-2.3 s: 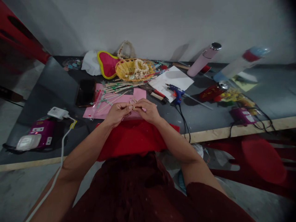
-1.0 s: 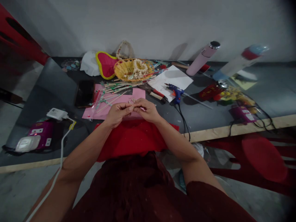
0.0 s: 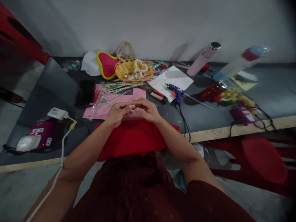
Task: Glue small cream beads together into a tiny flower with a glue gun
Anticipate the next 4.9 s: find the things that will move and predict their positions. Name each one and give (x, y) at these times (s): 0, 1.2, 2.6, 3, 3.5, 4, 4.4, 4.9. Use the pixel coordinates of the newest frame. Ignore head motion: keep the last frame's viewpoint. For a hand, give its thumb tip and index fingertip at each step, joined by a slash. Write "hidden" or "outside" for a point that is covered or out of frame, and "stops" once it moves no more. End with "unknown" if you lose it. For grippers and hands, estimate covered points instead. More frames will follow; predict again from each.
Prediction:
left hand: (134, 106)/(133, 108) (134, 107)/(133, 109) (129, 102)/(130, 103) (129, 102)/(130, 105) (133, 106)/(133, 110) stops
right hand: (135, 110)/(132, 105) (137, 109)/(132, 104) (138, 103)/(138, 103) (145, 99)/(144, 108) (135, 111)/(131, 104) (134, 110)/(132, 107) (133, 109)/(131, 107) (135, 110)/(132, 105)

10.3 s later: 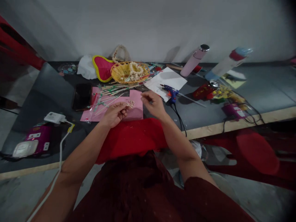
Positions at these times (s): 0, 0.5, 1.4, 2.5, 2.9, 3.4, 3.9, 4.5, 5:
blue hot glue gun: (171, 92) (167, 92) (158, 93) (144, 103) (144, 103) (144, 103) (144, 103) (144, 104) (160, 93)
left hand: (127, 104)/(127, 106) (127, 105)/(126, 102) (124, 103)/(124, 102) stops

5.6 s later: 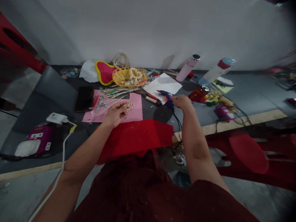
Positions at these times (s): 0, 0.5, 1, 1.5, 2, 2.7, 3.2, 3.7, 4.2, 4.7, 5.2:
right hand: (171, 97)/(174, 100) (132, 109)/(128, 102) (132, 110)/(129, 106) (132, 110)/(128, 106) (131, 110)/(129, 103) (132, 108)/(131, 107) stops

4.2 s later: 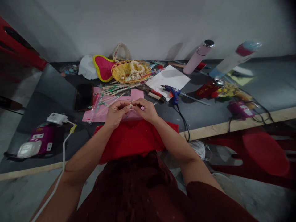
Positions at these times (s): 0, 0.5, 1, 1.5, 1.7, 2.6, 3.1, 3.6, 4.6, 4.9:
tiny cream bead flower: (131, 105) (130, 106) (130, 105) (130, 106) (130, 106) (130, 107) (135, 99) (130, 71) hidden hidden
left hand: (130, 107)/(130, 103) (129, 105)/(130, 106) (129, 106)/(130, 107) (129, 106)/(131, 108) (129, 106)/(130, 108) (130, 107)/(130, 109) (126, 102)/(128, 104) (123, 102)/(125, 104) (117, 100)/(117, 97) (125, 108)/(130, 105)
right hand: (132, 107)/(131, 105) (133, 108)/(130, 105) (133, 107)/(130, 105) (134, 107)/(129, 106) (133, 107)/(129, 106) (132, 109)/(130, 107) (134, 101)/(135, 97) (129, 71)/(128, 65) (140, 104)/(133, 101) (139, 105)/(132, 104)

